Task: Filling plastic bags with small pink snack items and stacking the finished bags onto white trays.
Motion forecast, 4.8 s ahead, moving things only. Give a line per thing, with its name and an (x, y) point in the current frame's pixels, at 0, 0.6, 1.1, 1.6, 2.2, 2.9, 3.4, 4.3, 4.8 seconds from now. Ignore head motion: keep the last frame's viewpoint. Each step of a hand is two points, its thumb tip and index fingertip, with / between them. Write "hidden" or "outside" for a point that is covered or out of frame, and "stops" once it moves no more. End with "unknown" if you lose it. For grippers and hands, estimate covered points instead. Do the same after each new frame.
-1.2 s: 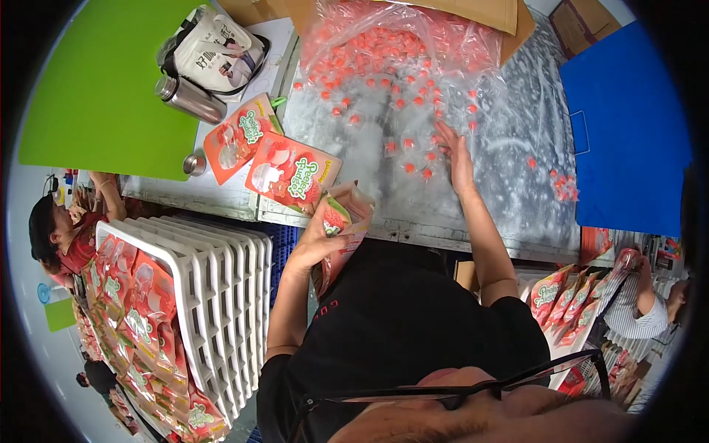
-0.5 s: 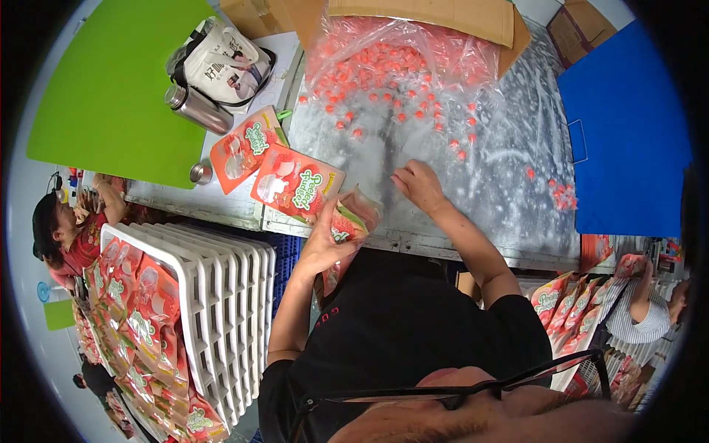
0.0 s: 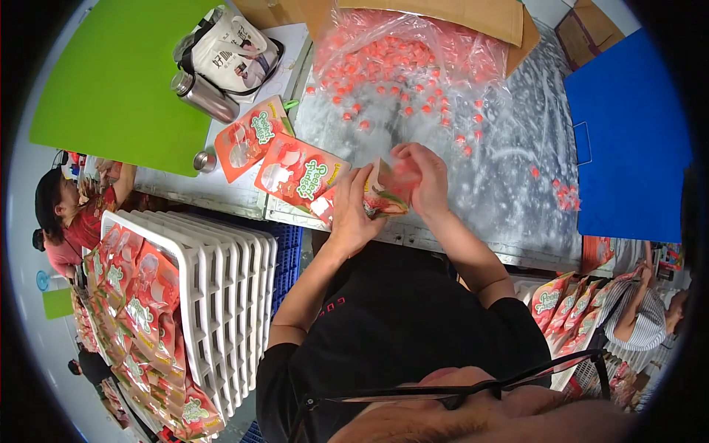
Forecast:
red printed snack pouch: (371, 195) (370, 197) (361, 204) (346, 207) (363, 200) (355, 197) (327, 197) (351, 202) (367, 210)
handful of wrapped pink candies: (428, 104) (433, 102) (421, 147) (414, 153) (390, 180) hidden hidden hidden hidden
handful of wrapped pink candies: hidden hidden (373, 105) (373, 105) (373, 105) (373, 105) (358, 106) (427, 168) (424, 177)
left hand: (380, 215)/(369, 166) (374, 213)/(352, 166) (368, 221)/(343, 173) (355, 221)/(325, 176) (367, 219)/(353, 170) (365, 216)/(340, 170) (340, 216)/(307, 175) (358, 224)/(335, 176) (374, 224)/(357, 175)
right hand: (414, 148)/(401, 151) (412, 108)/(422, 92) (449, 133)/(439, 120) (406, 156)/(408, 127) (392, 173)/(391, 162) (380, 124)/(375, 110) (343, 128)/(345, 98) (447, 164)/(448, 144) (416, 175)/(421, 167)

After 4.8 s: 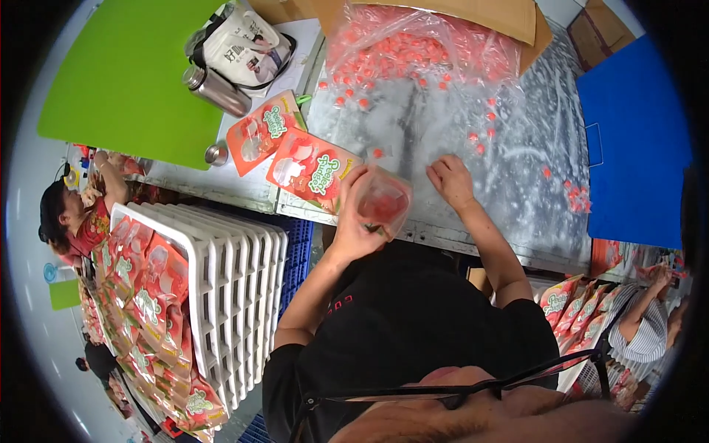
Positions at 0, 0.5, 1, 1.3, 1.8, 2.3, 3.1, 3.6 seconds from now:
red printed snack pouch: (380, 205) (403, 191) (402, 186) (402, 185) (381, 190) (388, 206) (376, 203) (379, 209)
handful of wrapped pink candies: (436, 174) (413, 168) (402, 169) hidden hidden hidden hidden hidden
left hand: (386, 219)/(370, 170) (410, 210)/(392, 161) (413, 205)/(387, 158) (412, 205)/(383, 159) (380, 218)/(360, 154) (392, 217)/(397, 204) (362, 189)/(365, 176) (367, 187)/(372, 179)
right hand: (428, 172)/(433, 164) (423, 149)/(418, 151) (412, 151)/(414, 138) (431, 151)/(421, 142) (411, 209)/(409, 201) (412, 215)/(419, 213) (401, 183)/(400, 181) (393, 185)/(388, 181)

